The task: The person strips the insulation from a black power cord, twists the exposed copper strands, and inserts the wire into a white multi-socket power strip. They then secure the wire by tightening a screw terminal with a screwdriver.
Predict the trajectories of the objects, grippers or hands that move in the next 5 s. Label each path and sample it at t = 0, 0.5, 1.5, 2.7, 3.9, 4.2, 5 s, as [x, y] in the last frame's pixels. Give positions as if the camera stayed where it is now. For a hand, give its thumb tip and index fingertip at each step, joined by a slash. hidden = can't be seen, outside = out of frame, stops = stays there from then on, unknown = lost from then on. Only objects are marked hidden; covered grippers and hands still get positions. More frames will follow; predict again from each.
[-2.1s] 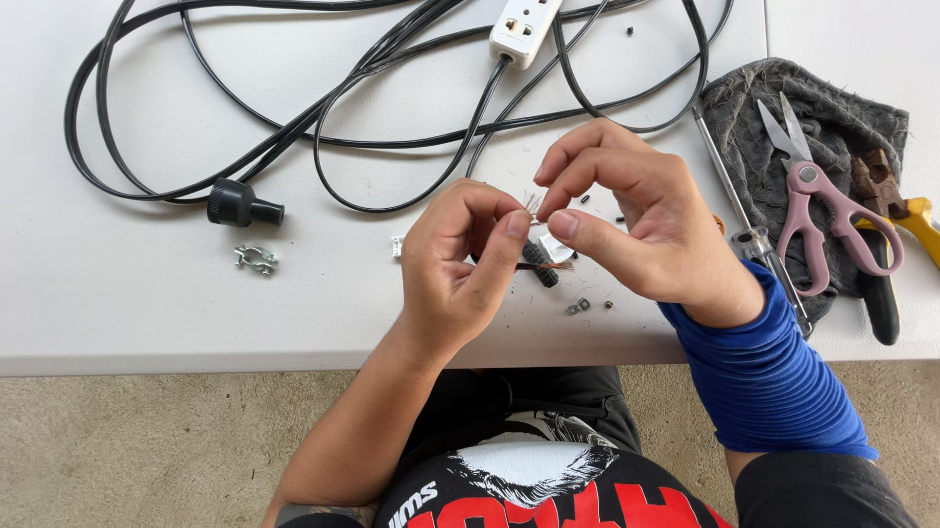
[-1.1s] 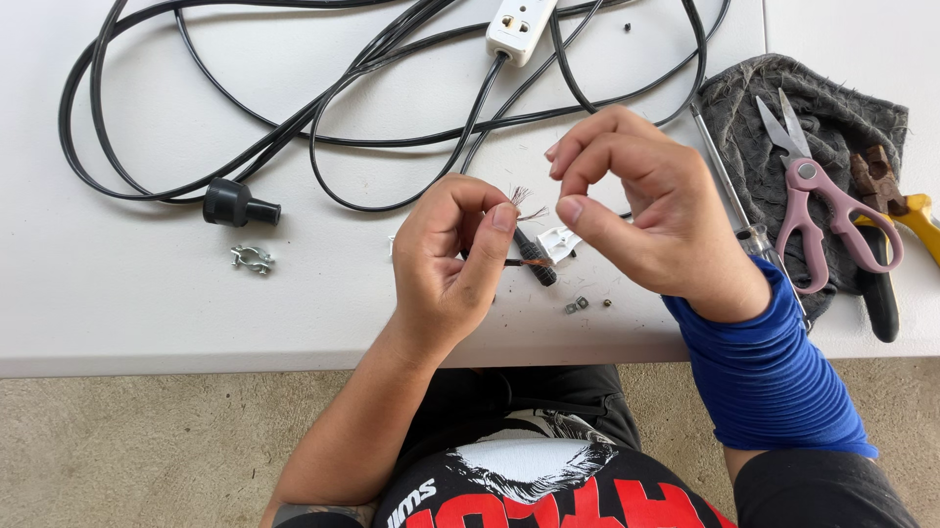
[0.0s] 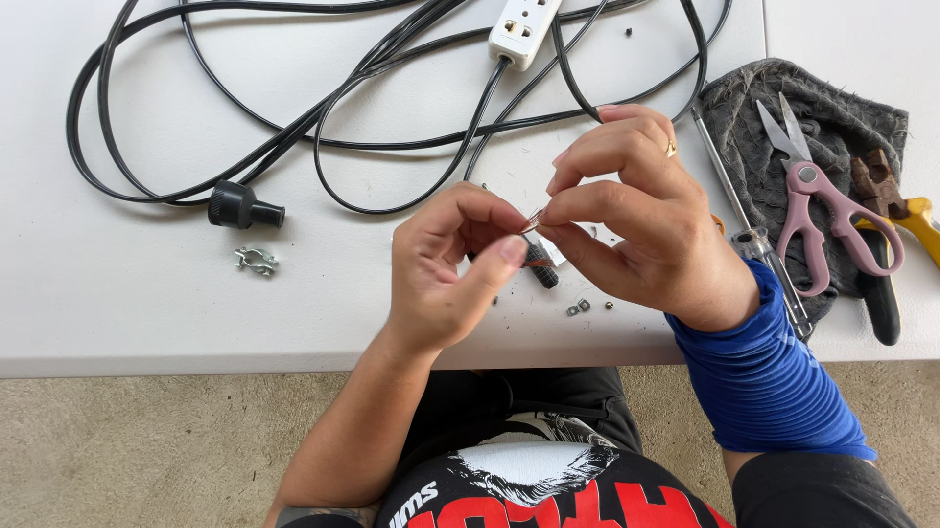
left hand: [515, 242]/[516, 230] [532, 243]/[526, 245] [507, 228]/[508, 222] [518, 230]/[511, 227] [522, 247]/[518, 251] [531, 249]/[526, 255] [530, 254]/[525, 252]
right hand: [537, 232]/[552, 219] [566, 228]/[568, 250] [527, 247]/[533, 229] [549, 229]/[558, 220] [552, 250]/[540, 200] [546, 259]/[526, 229] [553, 248]/[550, 232]

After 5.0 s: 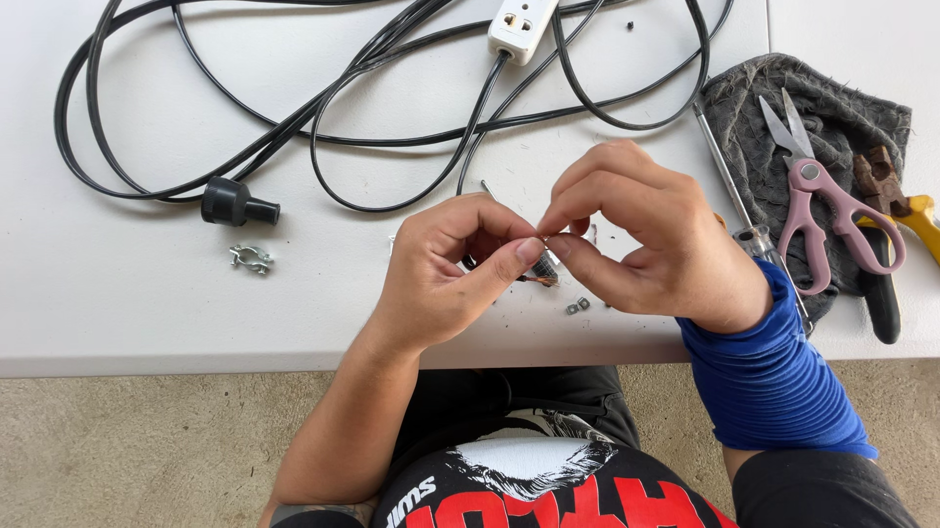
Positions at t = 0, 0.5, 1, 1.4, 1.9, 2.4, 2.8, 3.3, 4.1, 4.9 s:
right hand: [557, 244]/[555, 228] [563, 248]/[566, 231] [571, 232]/[574, 223] [555, 240]/[564, 232] [543, 263]/[527, 233] [550, 236]/[560, 244] [549, 262]/[527, 233] [545, 231]/[560, 239] [557, 239]/[566, 246] [562, 229]/[571, 241]

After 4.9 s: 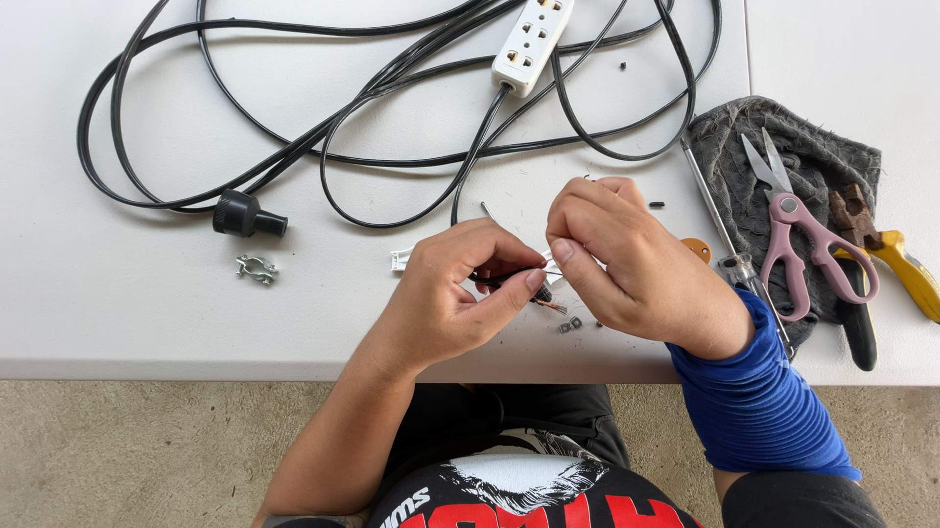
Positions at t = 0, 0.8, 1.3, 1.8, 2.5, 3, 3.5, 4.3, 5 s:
black power cord with stripped copper end: [540, 271] [528, 259] [528, 263] [519, 266] [518, 255] [535, 262] [513, 246] [503, 238] [511, 244]
left hand: [539, 276]/[537, 274] [521, 264]/[523, 272] [522, 270]/[520, 273] [513, 271]/[511, 282] [506, 259]/[504, 268] [530, 275]/[523, 267] [499, 249]/[502, 261] [496, 234]/[497, 239] [508, 241]/[505, 248]
right hand: [560, 249]/[568, 261] [538, 260]/[548, 253] [602, 257]/[598, 246] [541, 278]/[528, 260] [545, 261]/[540, 232] [560, 252]/[576, 269] [538, 256]/[540, 233] [519, 245]/[521, 232] [532, 246]/[535, 236]

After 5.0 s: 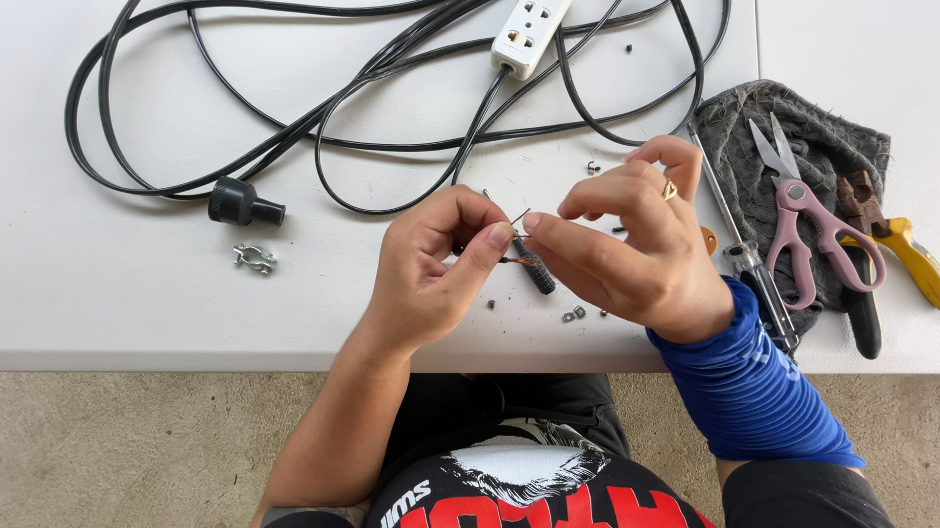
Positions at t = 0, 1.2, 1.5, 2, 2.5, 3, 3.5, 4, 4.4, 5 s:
black power cord with stripped copper end: [511, 235] [530, 230] [524, 220] [531, 223] [539, 232] [531, 234] [524, 225] [521, 227] stops
left hand: [508, 232]/[505, 239] [532, 242]/[527, 235] [522, 233]/[521, 221] [531, 238]/[528, 235] [541, 249]/[536, 235] [534, 241]/[523, 232] [516, 229]/[511, 227] [517, 235]/[511, 236] [503, 219]/[503, 229] [519, 237]/[512, 228]
right hand: [533, 237]/[537, 227] [552, 218]/[570, 209] [546, 222]/[552, 205] [550, 221]/[553, 217] [562, 218]/[566, 216] [545, 235]/[550, 227] [548, 226]/[553, 224] [542, 232]/[546, 229] [544, 232]/[547, 225] [548, 241]/[548, 206]

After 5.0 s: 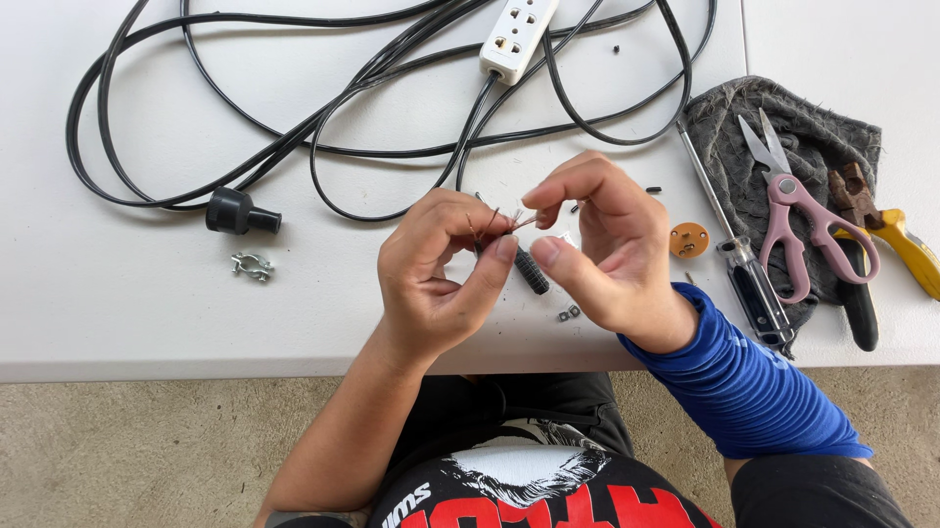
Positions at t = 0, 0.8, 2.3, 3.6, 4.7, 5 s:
black power cord with stripped copper end: [508, 230] [519, 233] [527, 228] [506, 232] [528, 269] [520, 271]
left hand: [511, 238]/[503, 229] [527, 235]/[504, 229] [530, 237]/[508, 245] [500, 228]/[498, 235] [534, 278]/[532, 275] [524, 275]/[518, 274]
right hand: [539, 241]/[539, 206] [534, 233]/[532, 225] [546, 215]/[543, 205] [542, 244]/[562, 194] [541, 279]/[548, 278] [548, 294]/[557, 270]

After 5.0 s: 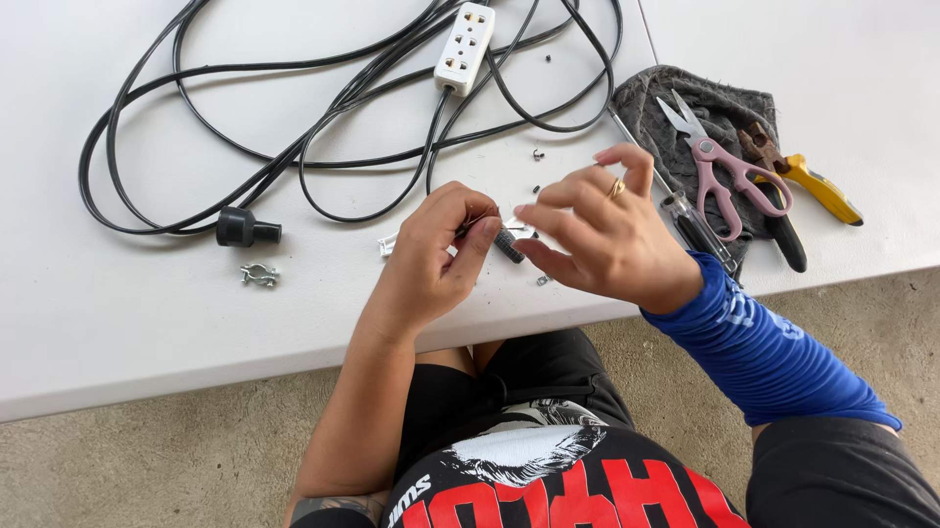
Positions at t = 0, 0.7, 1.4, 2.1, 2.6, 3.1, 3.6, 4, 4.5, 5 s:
black power cord with stripped copper end: [496, 221] [500, 223] [495, 233] [505, 249] [500, 255] [510, 256] [518, 252] [509, 252] [499, 230] [506, 220]
left hand: [500, 225]/[495, 225] [501, 224]/[498, 226] [510, 238]/[506, 234] [511, 262]/[511, 259] [512, 262]/[505, 262] [517, 267]/[515, 269] [528, 262]/[523, 257] [521, 258]/[516, 260] [512, 235]/[506, 236] [513, 227]/[507, 228]
right hand: [524, 239]/[527, 211] [534, 235]/[536, 222] [527, 253]/[495, 227] [529, 240]/[536, 253] [543, 251]/[524, 245] [564, 255]/[570, 232] [541, 265]/[538, 255] [548, 238]/[521, 236] [556, 223]/[575, 224] [541, 220]/[548, 228]

